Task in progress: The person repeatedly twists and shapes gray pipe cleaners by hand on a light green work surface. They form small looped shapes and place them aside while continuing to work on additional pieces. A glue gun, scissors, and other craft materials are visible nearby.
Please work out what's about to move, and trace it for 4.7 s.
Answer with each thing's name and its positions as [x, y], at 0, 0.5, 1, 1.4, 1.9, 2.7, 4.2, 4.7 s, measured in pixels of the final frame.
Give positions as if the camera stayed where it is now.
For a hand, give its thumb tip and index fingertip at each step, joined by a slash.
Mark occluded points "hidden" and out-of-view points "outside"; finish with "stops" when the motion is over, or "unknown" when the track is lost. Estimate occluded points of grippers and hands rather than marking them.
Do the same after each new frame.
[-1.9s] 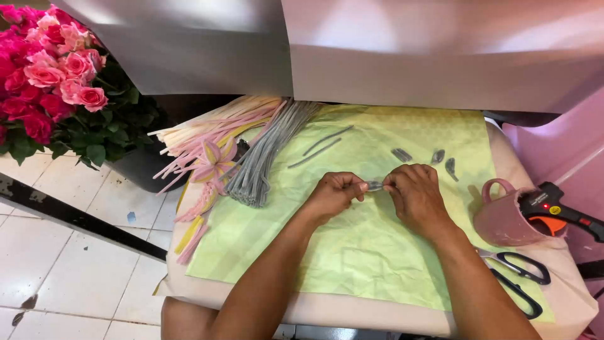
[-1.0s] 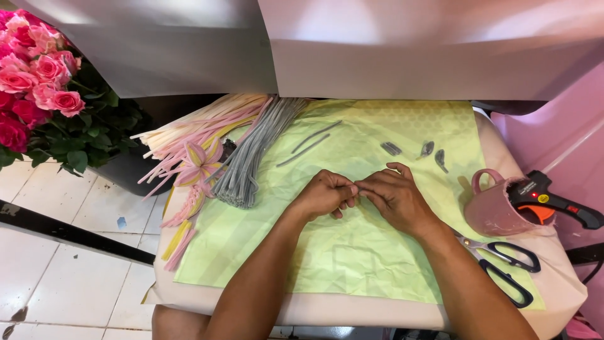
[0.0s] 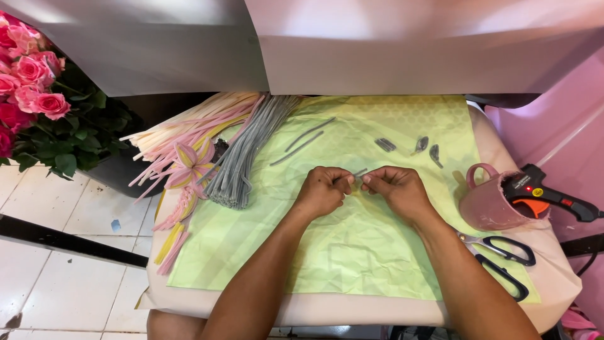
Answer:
gray pipe cleaner leaf loop: [359, 177] [375, 194] [360, 170] [359, 179] [359, 169] [356, 183] [360, 178] [355, 183]
left hand: [349, 179]/[355, 182] [360, 198]/[367, 206] [351, 171]/[357, 175] [349, 189]/[352, 193] [354, 174]/[360, 177] [351, 188]/[353, 191] [354, 178]/[358, 183] [354, 190]/[356, 190]
right hand: [366, 180]/[364, 180] [376, 187]/[373, 186] [361, 178]/[361, 177] [367, 179]/[364, 181] [363, 178]/[361, 178] [362, 185]/[361, 184] [366, 182]/[363, 178] [367, 184]/[368, 189]

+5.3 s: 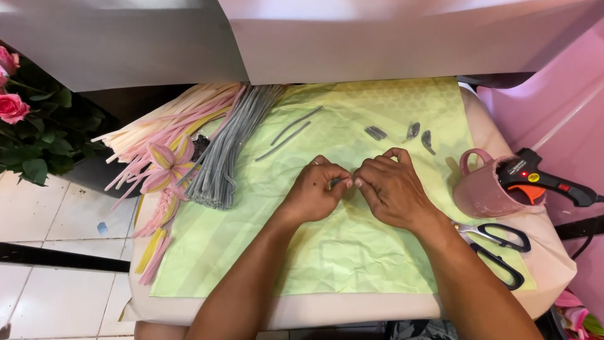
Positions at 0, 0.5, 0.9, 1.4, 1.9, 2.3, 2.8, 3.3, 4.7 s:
gray pipe cleaner leaf loop: [345, 180] [361, 177] [356, 170] [346, 171] [351, 152] [356, 165] [354, 171] stops
left hand: [348, 185]/[353, 186] [357, 175]/[355, 180] [347, 171]/[350, 182] [350, 174]/[352, 171] [348, 163]/[345, 152] [354, 175]/[360, 180] [346, 182]/[347, 198] [352, 181]/[356, 196] [347, 174]/[358, 180]
right hand: [356, 179]/[365, 189] [366, 176]/[366, 184] [363, 169]/[362, 176] [362, 169]/[360, 180] [359, 168]/[356, 164] [359, 172]/[358, 148] [350, 174]/[344, 167] [354, 169]/[347, 167] [354, 171]/[349, 165]

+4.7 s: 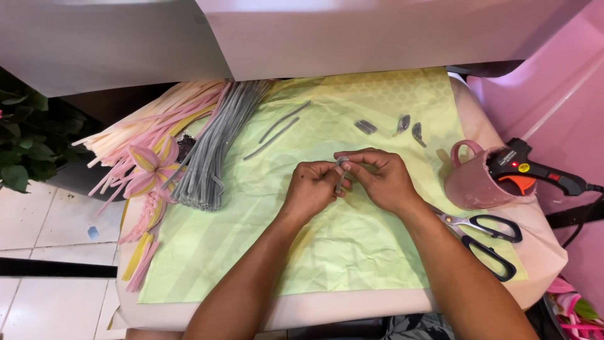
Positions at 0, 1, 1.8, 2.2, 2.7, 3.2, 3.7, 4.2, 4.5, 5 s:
left hand: [338, 170]/[349, 176] [343, 173]/[350, 184] [332, 160]/[336, 145] [334, 166]/[340, 152] [327, 164]/[328, 142] [329, 164]/[329, 144] [328, 161]/[327, 140] [328, 163]/[328, 144] [328, 163]/[329, 142] [332, 160]/[333, 144]
right hand: [345, 167]/[339, 161] [345, 165]/[337, 159] [351, 160]/[349, 166] [351, 164]/[348, 169] [337, 169]/[337, 157] [340, 167]/[338, 163] [336, 170]/[340, 149] [339, 165]/[338, 166] [339, 170]/[340, 161] [340, 169]/[342, 170]

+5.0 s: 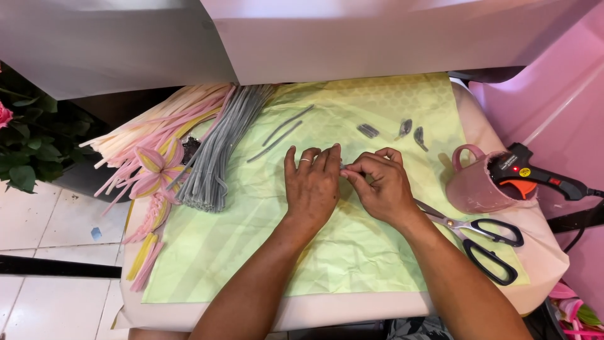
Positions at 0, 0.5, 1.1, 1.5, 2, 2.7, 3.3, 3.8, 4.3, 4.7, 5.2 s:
gray pipe cleaner leaf loop: [343, 167] [348, 165] [344, 173] [344, 172] [337, 153] [337, 152] [408, 130] stops
gray pipe cleaner strand: [276, 143] [276, 143] [276, 143] [276, 143] [276, 143] [276, 143] [280, 142] [343, 149] [355, 152] [360, 158] [346, 180]
left hand: [335, 164]/[336, 148] [340, 170]/[346, 183] [339, 179]/[347, 189] [344, 177]/[347, 194] [339, 158]/[348, 153] [322, 144]/[334, 142] [273, 160]/[267, 160] [326, 161]/[324, 159] [331, 167]/[333, 165] [330, 159]/[329, 157] [339, 163]/[339, 155]
right hand: [343, 173]/[345, 174] [349, 167]/[347, 164] [345, 173]/[338, 166] [345, 169]/[341, 168] [343, 170]/[334, 171] [350, 163]/[350, 160] [414, 142]/[417, 139] [367, 147]/[362, 142] [381, 135]/[382, 135] [387, 133]/[385, 132] [345, 166]/[344, 161]

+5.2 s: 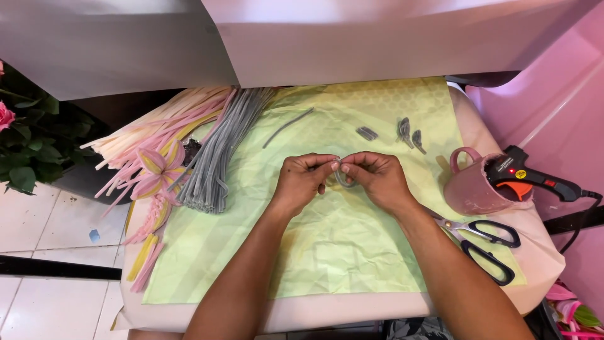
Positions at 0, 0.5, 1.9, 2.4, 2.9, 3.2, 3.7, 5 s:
gray pipe cleaner strand: [344, 181] [351, 188] [330, 163] [338, 162] [347, 156] [342, 165] [339, 165] [346, 174]
short folded gray pipe cleaner: [364, 134] [364, 134] [364, 134] [364, 134] [364, 134] [364, 134] [362, 135] [351, 163]
left hand: [338, 164]/[337, 157] [342, 166]/[342, 160] [312, 148]/[314, 147] [330, 156]/[330, 149] [342, 173]/[343, 169] [337, 168]/[337, 166] [332, 174]/[332, 174] [341, 173]/[340, 175]
right hand: [344, 168]/[342, 163] [342, 169]/[343, 168] [343, 171]/[344, 176] [341, 176]/[339, 172] [346, 168]/[349, 164] [351, 163]/[354, 162] [355, 159]/[360, 137] [348, 165]/[345, 156]

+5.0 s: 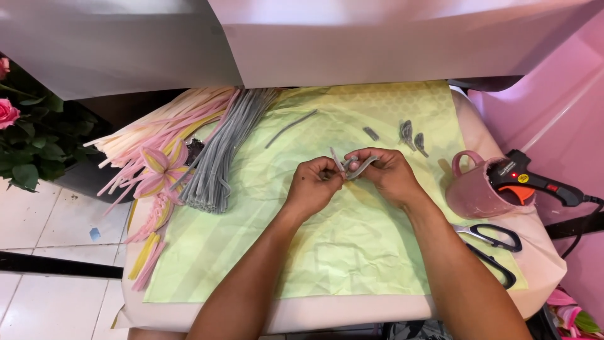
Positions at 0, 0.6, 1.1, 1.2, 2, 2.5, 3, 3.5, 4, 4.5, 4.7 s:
gray pipe cleaner strand: [348, 176] [355, 182] [350, 179] [349, 179] [340, 163] [345, 165] [340, 164] [335, 156] [343, 157] [356, 158] [360, 157]
short folded gray pipe cleaner: [353, 164] [352, 166] [349, 165] [351, 164] [348, 160] [330, 159] [321, 168] [325, 163] [341, 180] [344, 173] [348, 168]
right hand: [350, 167]/[347, 158] [344, 171]/[350, 159] [344, 172]/[345, 158] [348, 173]/[347, 157] [357, 168]/[354, 165] [345, 173]/[346, 172] [347, 179]/[347, 179] [342, 177]/[342, 176] [348, 168]/[346, 168] [350, 168]/[351, 175] [353, 163]/[355, 171]

